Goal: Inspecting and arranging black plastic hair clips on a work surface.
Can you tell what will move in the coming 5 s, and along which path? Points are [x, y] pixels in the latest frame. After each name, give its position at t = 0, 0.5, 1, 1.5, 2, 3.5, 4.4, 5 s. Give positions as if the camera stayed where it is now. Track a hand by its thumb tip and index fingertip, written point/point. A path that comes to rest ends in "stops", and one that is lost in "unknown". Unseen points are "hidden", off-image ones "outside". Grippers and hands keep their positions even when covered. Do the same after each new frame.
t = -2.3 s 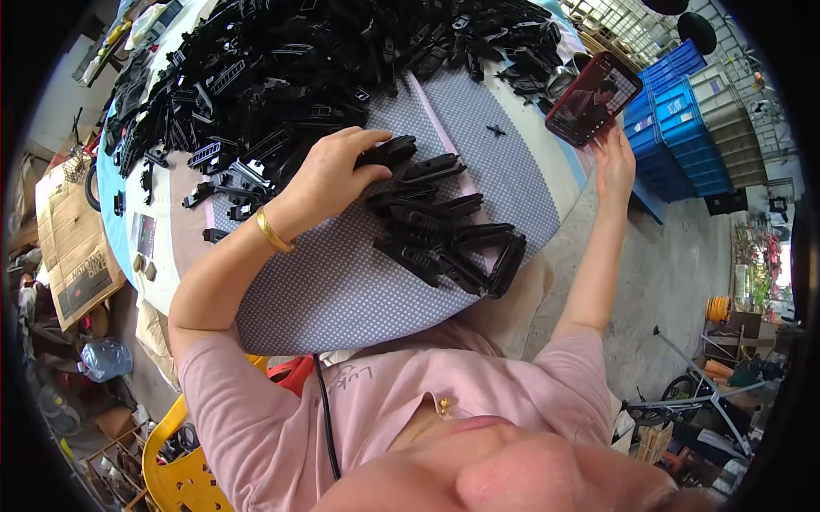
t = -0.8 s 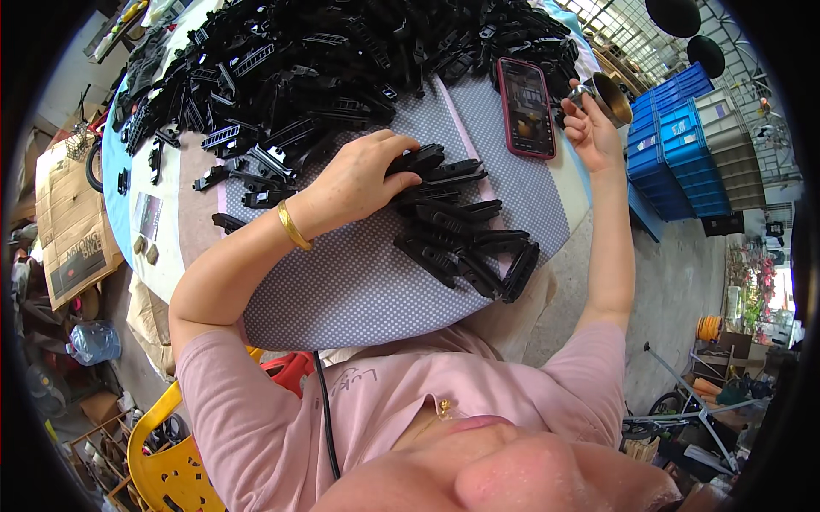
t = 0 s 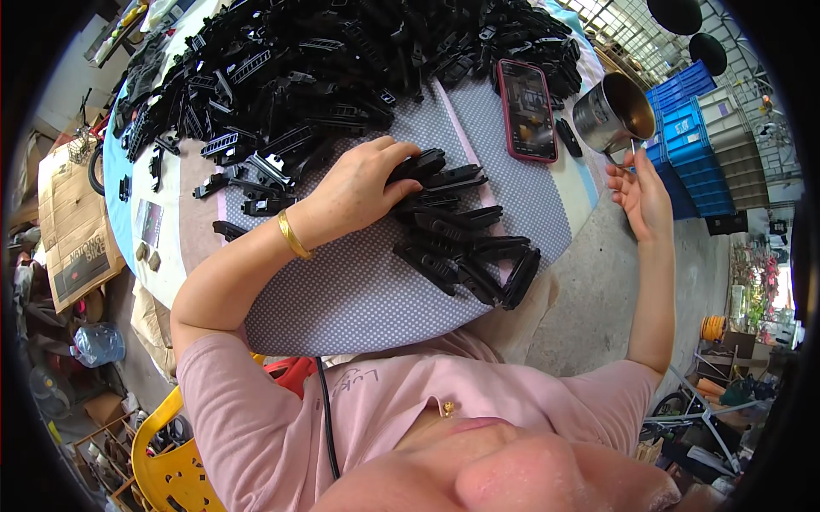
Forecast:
stainless steel mug: [612, 113] [568, 189] [532, 286] [558, 276] [565, 276] [603, 123] [605, 94] [610, 90]
right hand: [638, 151]/[624, 160] [635, 263]/[603, 288] [615, 406]/[593, 363] [616, 431]/[591, 371] [612, 432]/[593, 372] [671, 185]/[639, 196] [622, 112]/[621, 120] [547, 95]/[540, 101]

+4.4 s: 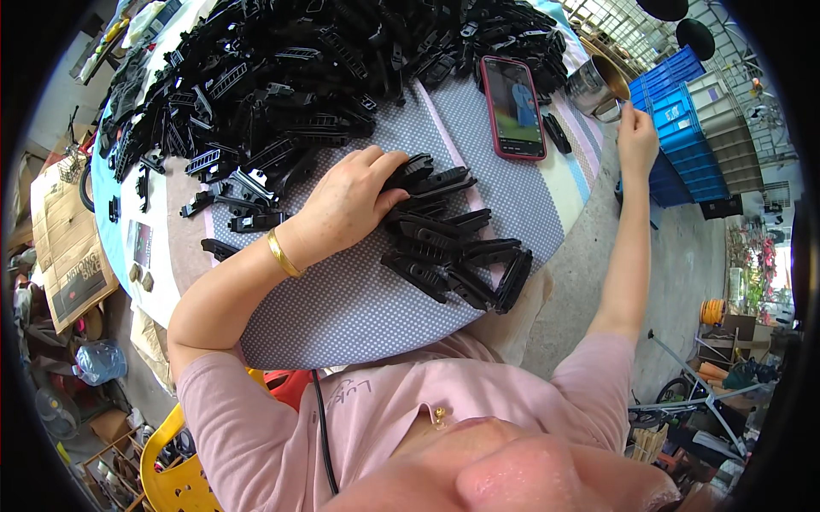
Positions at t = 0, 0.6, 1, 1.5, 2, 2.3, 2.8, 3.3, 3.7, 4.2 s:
smartphone in red case: [512, 108] [514, 106] [526, 103] [615, 87] [605, 93] stops
right hand: [615, 106]/[614, 113] [538, 91]/[531, 97] [552, 90]/[541, 88] [635, 102]/[631, 91] [623, 107]/[621, 99] [622, 107]/[628, 103] [623, 114]/[626, 99] [612, 113]/[612, 98] [609, 114]/[606, 102] [542, 130]/[546, 105]

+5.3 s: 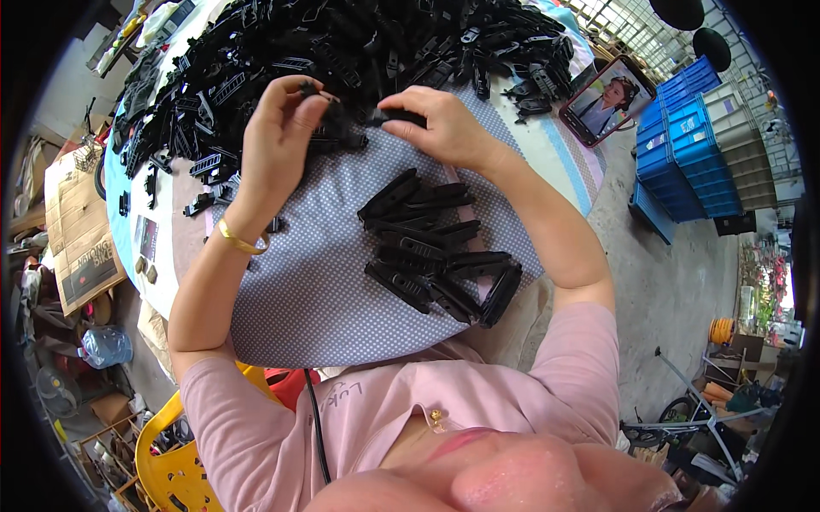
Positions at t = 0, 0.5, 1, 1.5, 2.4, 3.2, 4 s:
black plastic hair clip: [400, 118] [388, 112] [384, 116] [366, 149] [373, 153] [413, 208] [413, 208]
black plastic hair clip half: [314, 93] [337, 150] [342, 146] hidden hidden hidden hidden
black plastic hair clip: hidden hidden hidden hidden hidden [483, 78] [389, 125]
left hand: [318, 99]/[322, 89] [321, 129]/[352, 125] [321, 112]/[356, 128] [359, 166]/[364, 134] [356, 174]/[369, 133] [335, 154]/[341, 124] [332, 112]/[345, 110]
right hand: [387, 133]/[382, 108] [382, 132]/[372, 98] [387, 136]/[375, 101] [385, 166]/[361, 136] [383, 170]/[380, 139] [471, 84]/[479, 62] [385, 145]/[379, 102]

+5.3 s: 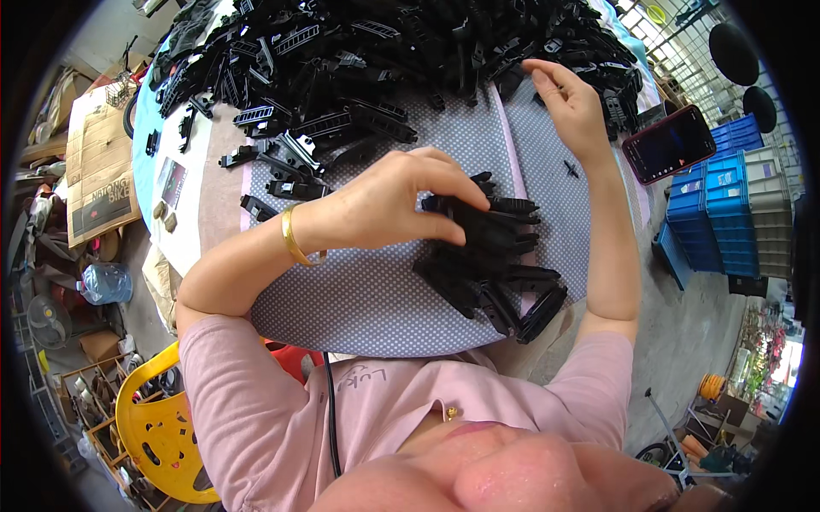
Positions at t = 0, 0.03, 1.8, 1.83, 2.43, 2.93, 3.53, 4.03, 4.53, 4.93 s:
black plastic hair clip: hidden hidden [430, 125] [435, 125] [444, 129] [457, 185] hidden hidden hidden hidden
black plastic hair clip: hidden hidden hidden hidden hidden hidden [512, 109] [495, 113] [449, 122] [451, 128]
black plastic hair clip half: hidden hidden hidden hidden hidden hidden [413, 106] [428, 112] [407, 115] hidden
left hand: [455, 234]/[474, 191] [457, 257]/[481, 210] [430, 144]/[434, 109] [429, 144]/[431, 110] [434, 146]/[442, 105] [427, 172]/[444, 144] [413, 124]/[409, 85] [432, 127]/[436, 95] [428, 136]/[418, 96] [438, 144]/[442, 101]
right hand: [538, 84]/[520, 69] [543, 80]/[533, 63] [452, 142]/[446, 115] [451, 142]/[447, 113] [458, 158]/[462, 124] [493, 89]/[506, 57] [503, 120]/[519, 106] [470, 131]/[467, 88] [456, 129]/[457, 112] [456, 141]/[470, 94]

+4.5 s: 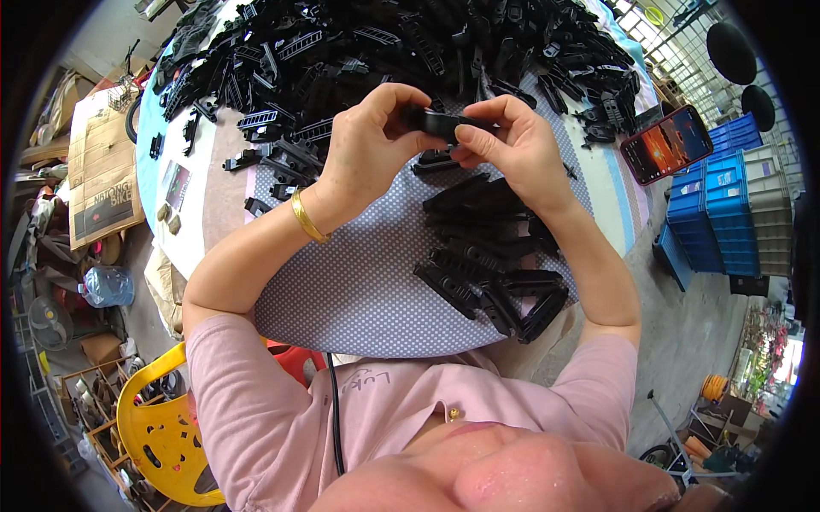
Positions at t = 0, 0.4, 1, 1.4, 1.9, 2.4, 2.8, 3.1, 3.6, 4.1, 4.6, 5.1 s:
black plastic hair clip: [451, 125] [453, 131] [457, 138] [485, 231] [485, 231] [485, 231] [485, 231] [485, 231] hidden hidden hidden hidden
black plastic hair clip: hidden hidden [517, 94] [517, 93] [506, 103] [460, 120] [448, 126] [453, 130] [478, 215] [478, 215] hidden hidden
black plastic hair clip half: hidden hidden hidden hidden [407, 112] [424, 112] hidden hidden hidden hidden hidden hidden
black plastic hair clip: hidden hidden hidden hidden hidden hidden hidden [555, 96] [552, 93] [480, 104] [433, 145] [434, 133]
left hand: [431, 139]/[421, 100] [440, 148]/[444, 105] [435, 154]/[448, 115] [448, 259]/[480, 221] [389, 123]/[407, 101] [431, 134]/[431, 99] [434, 136]/[436, 97] [438, 148]/[444, 106] [439, 253]/[466, 205] [355, 123]/[347, 113] [425, 119]/[428, 125] [428, 156]/[433, 113]
right hand: [458, 133]/[459, 116] [458, 144]/[471, 99] [457, 167]/[462, 121] [513, 97]/[521, 69] [495, 116]/[496, 87] [463, 136]/[463, 102] [451, 158]/[456, 109] [462, 157]/[461, 117] [545, 103]/[557, 85] [506, 109]/[488, 93] [457, 158]/[443, 135] [463, 147]/[453, 119]

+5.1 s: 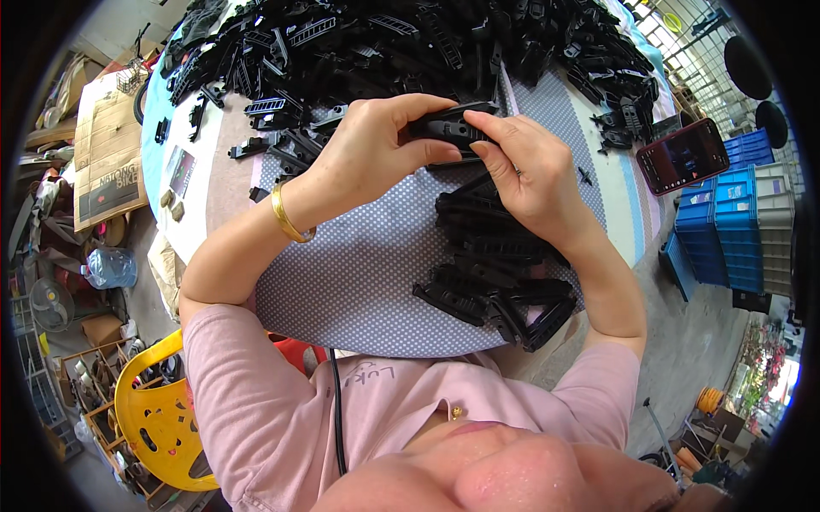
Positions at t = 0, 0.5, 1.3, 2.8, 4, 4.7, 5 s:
black plastic hair clip: [448, 129] [469, 147] [491, 208] hidden hidden hidden hidden
black plastic hair clip: hidden hidden [601, 127] [474, 138] [491, 225] hidden hidden
black plastic hair clip half: hidden hidden hidden hidden [493, 123] [454, 141] [452, 140]
black plastic hair clip half: hidden hidden hidden hidden [399, 91] [457, 106] [464, 107]
left hand: [442, 153]/[448, 108] [447, 164]/[463, 124] [390, 120]/[425, 102] [457, 160]/[472, 114] [386, 60]/[413, 60] [443, 117]/[445, 89] [453, 165]/[459, 82]
right hand: [479, 146]/[470, 116] [479, 171]/[484, 134] [615, 140]/[610, 116] [476, 175]/[484, 127] [528, 111]/[512, 100] [479, 128]/[473, 127] [484, 123]/[473, 128]

